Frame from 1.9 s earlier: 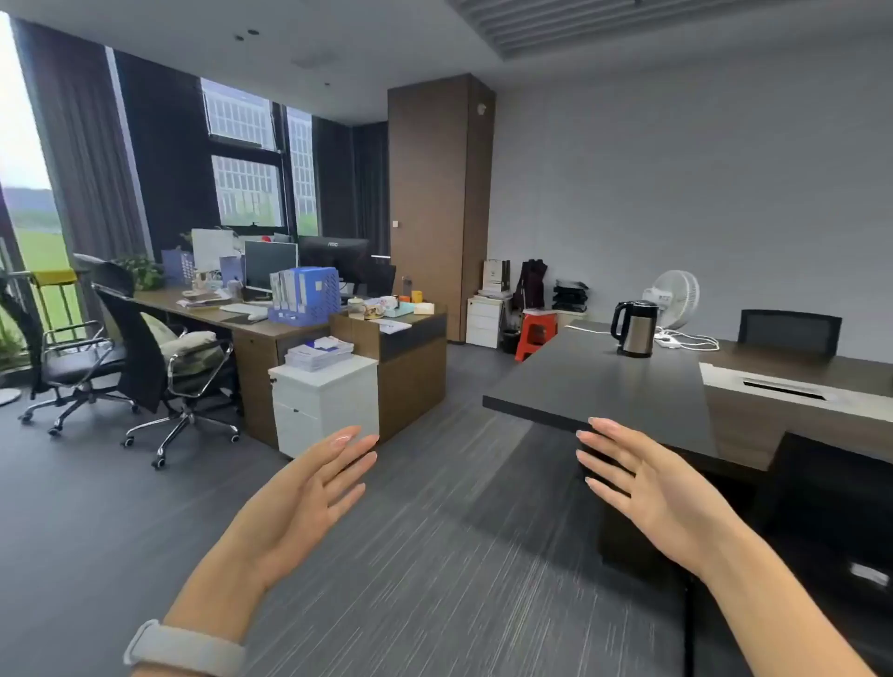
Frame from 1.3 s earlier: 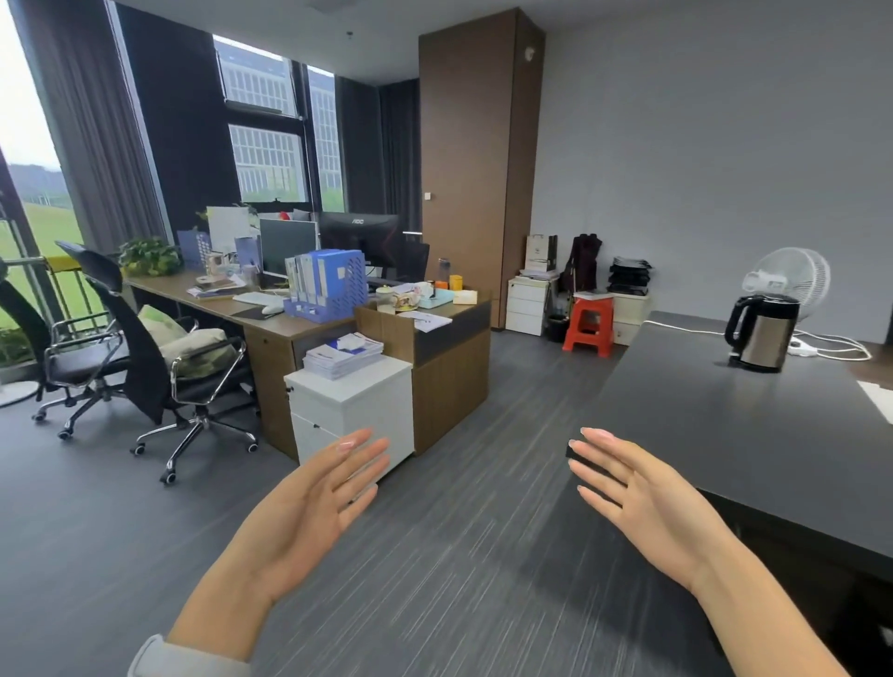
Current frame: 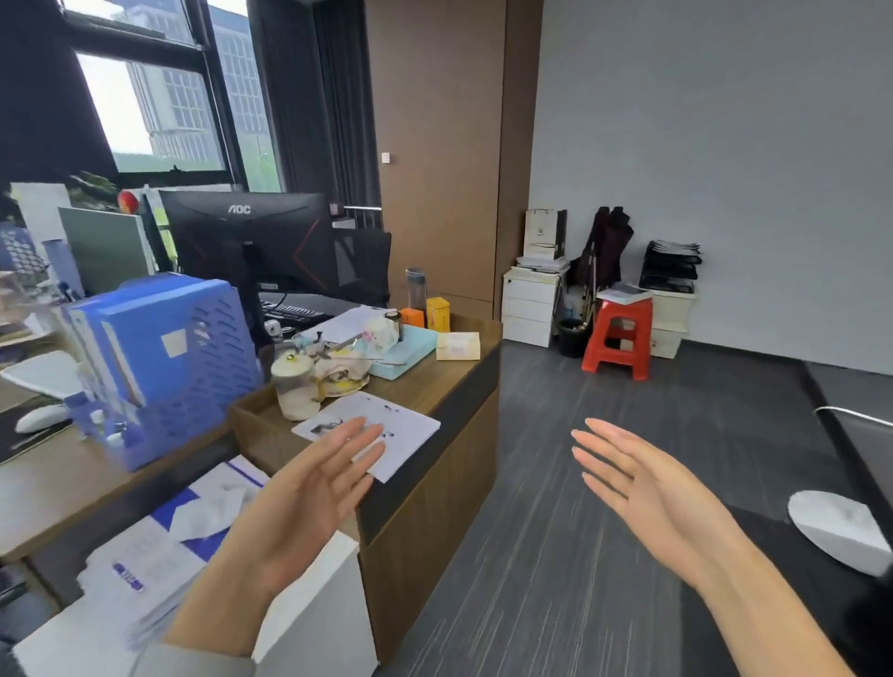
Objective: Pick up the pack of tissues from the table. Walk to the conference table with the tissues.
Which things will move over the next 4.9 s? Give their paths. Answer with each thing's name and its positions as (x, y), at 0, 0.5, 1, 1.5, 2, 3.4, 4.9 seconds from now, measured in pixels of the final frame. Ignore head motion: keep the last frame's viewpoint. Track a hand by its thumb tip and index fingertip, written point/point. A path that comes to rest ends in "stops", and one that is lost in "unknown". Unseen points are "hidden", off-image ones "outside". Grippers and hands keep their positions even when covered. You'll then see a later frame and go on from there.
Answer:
cream Face tissue pack: (458, 346) (458, 346) (458, 346) (458, 346) (460, 336) outside hidden
left hand: (347, 435)/(373, 415) (450, 301)/(447, 312) (437, 296)/(438, 301) (437, 331)/(433, 339) (448, 325)/(452, 339) outside unknown
right hand: (607, 431)/(584, 414) (556, 310)/(548, 312) (520, 295)/(514, 297) (475, 329)/(481, 337) (478, 329)/(470, 338) outside unknown

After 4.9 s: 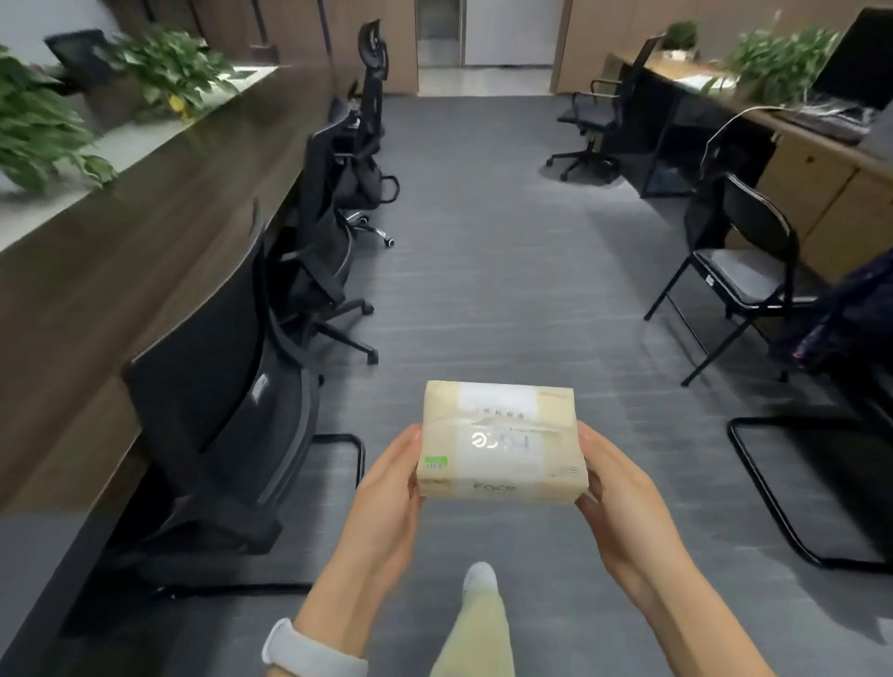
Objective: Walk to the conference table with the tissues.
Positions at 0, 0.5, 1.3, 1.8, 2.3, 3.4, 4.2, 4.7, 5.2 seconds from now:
cream Face tissue pack: (501, 441) (494, 195) (466, 92) (455, 60) (449, 41) (418, 21) (360, 16) (333, 31) (320, 46)
left hand: (428, 432)/(460, 427) (456, 195)/(474, 194) (445, 93)/(454, 95) (438, 62)/(447, 64) (435, 42)/(441, 45) (409, 25)/(414, 21) (354, 22)/(353, 23) (331, 34)/(331, 36) (320, 50)/(317, 51)
right hand: (566, 428)/(533, 415) (527, 186)/(510, 181) (483, 91)/(473, 82) (468, 57)/(460, 54) (459, 39)/(453, 38) (425, 23)/(421, 22) (362, 16)/(361, 14) (332, 32)/(329, 35) (320, 48)/(318, 50)

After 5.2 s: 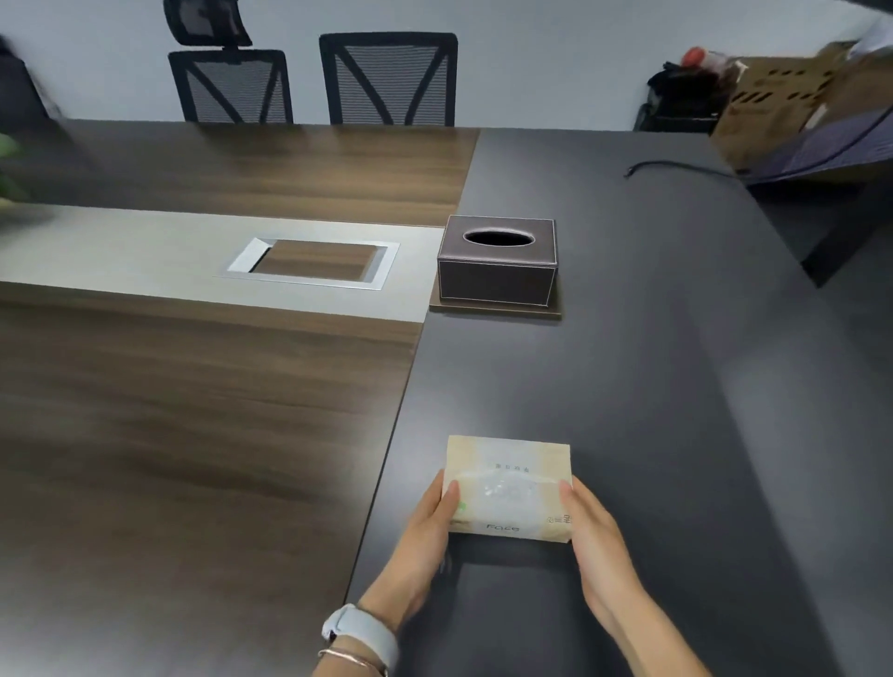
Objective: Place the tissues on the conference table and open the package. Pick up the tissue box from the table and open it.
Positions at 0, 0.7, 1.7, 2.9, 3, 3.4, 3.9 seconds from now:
dark brown leather tissue box: (498, 260) (498, 260) (498, 260) (498, 260) (497, 263) (503, 261) (401, 368)
white tissue sheet: hidden hidden (514, 445) hidden hidden hidden (477, 506)
left hand: (461, 486)/(478, 471) (472, 481)/(478, 470) (471, 448)/(491, 445) (466, 287)/(437, 270) (470, 286)/(453, 263) (466, 277)/(451, 243) (312, 343)/(300, 303)
right hand: (555, 487)/(536, 470) (527, 488)/(518, 470) (549, 465)/(551, 477) (532, 297)/(567, 272) (525, 292)/(552, 264) (540, 278)/(552, 255) (457, 322)/(473, 289)

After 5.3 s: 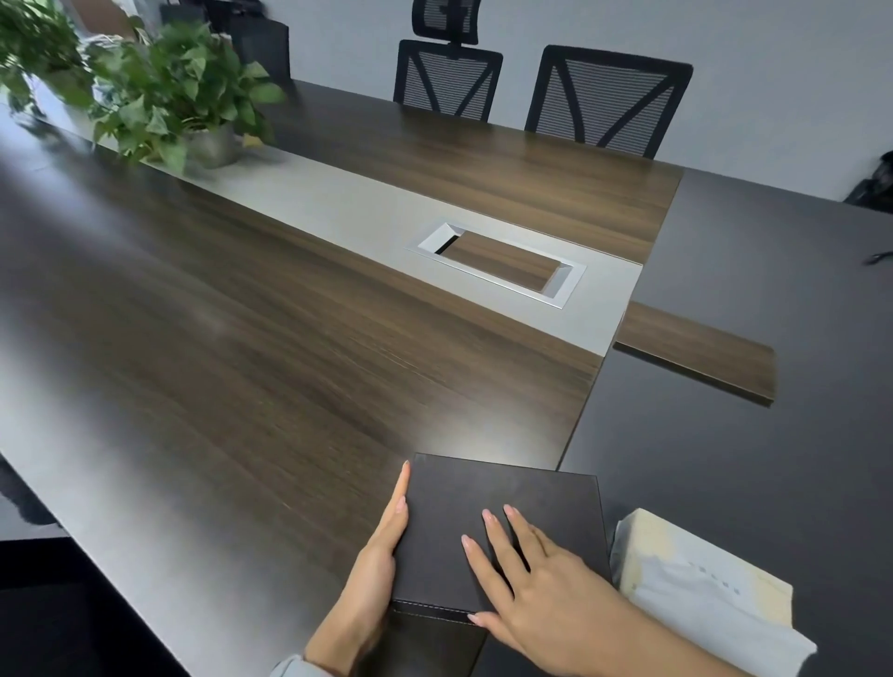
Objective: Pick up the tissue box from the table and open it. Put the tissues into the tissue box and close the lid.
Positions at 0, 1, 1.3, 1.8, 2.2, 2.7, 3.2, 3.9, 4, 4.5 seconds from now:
cream Face tissue pack: (709, 589) (709, 589) (709, 589) (709, 589) (713, 592) (580, 485) (490, 530) hidden hidden hidden
dark brown leather tissue box: (500, 537) (501, 527) (506, 525) (507, 519) (503, 518) (485, 513) (500, 511) (504, 535) (503, 534) (614, 483)
white tissue sheet: (726, 624) (726, 624) (726, 624) (726, 624) (678, 636) (647, 592) hidden hidden hidden hidden
left hand: (414, 497)/(423, 461) (424, 498)/(428, 472) (422, 490)/(420, 460) (437, 422)/(434, 453) (430, 421)/(438, 446) (435, 418)/(437, 446) (432, 423)/(413, 458) (436, 474)/(411, 429) (436, 478)/(402, 433) (496, 414)/(508, 401)
right hand: (473, 578)/(488, 550) (481, 564)/(483, 512) (496, 406)/(508, 411) (623, 512)/(635, 442) (627, 583)/(618, 518) (608, 552)/(586, 374) (551, 596)/(523, 513) (576, 452)/(572, 447) (571, 466)/(585, 453) (727, 458)/(707, 448)

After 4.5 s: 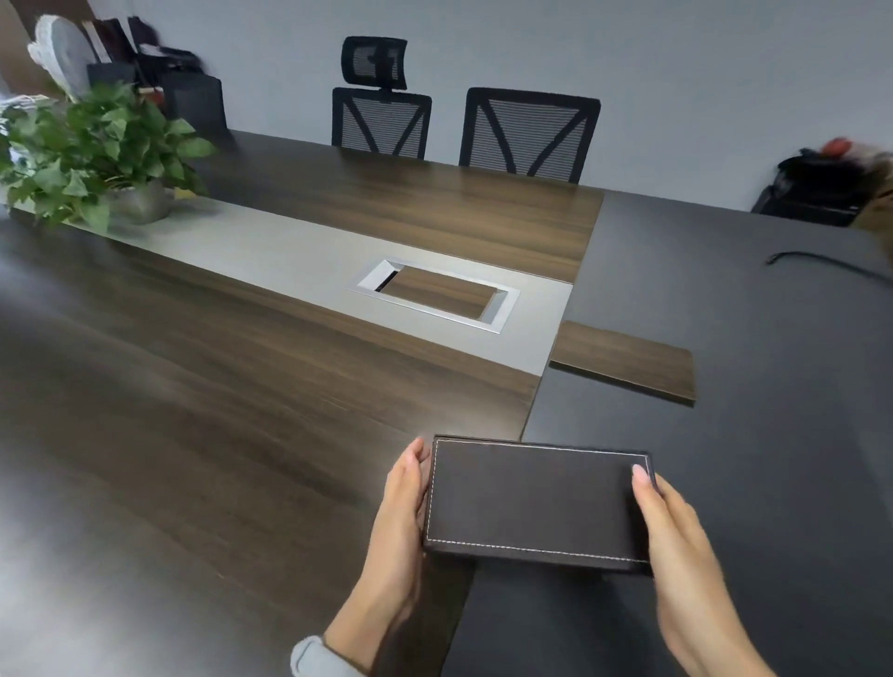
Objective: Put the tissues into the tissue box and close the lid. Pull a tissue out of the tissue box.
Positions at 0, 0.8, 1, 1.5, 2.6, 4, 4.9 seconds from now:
dark brown leather tissue box: (539, 505) (618, 555) (613, 554) (613, 555) (613, 558) (637, 324) (639, 327)
white tissue sheet: hidden (616, 538) (609, 538) (596, 536) (632, 520) (653, 290) (656, 294)
left hand: (417, 453)/(435, 436) (532, 537)/(540, 526) (545, 533)/(561, 525) (566, 523)/(572, 502) (527, 524)/(513, 487) (607, 321)/(590, 309) (592, 344)/(588, 318)
right hand: (632, 468)/(619, 460) (659, 595)/(693, 544) (629, 564)/(629, 540) (639, 576)/(647, 566) (666, 624)/(719, 556) (661, 355)/(671, 340) (674, 368)/(674, 359)

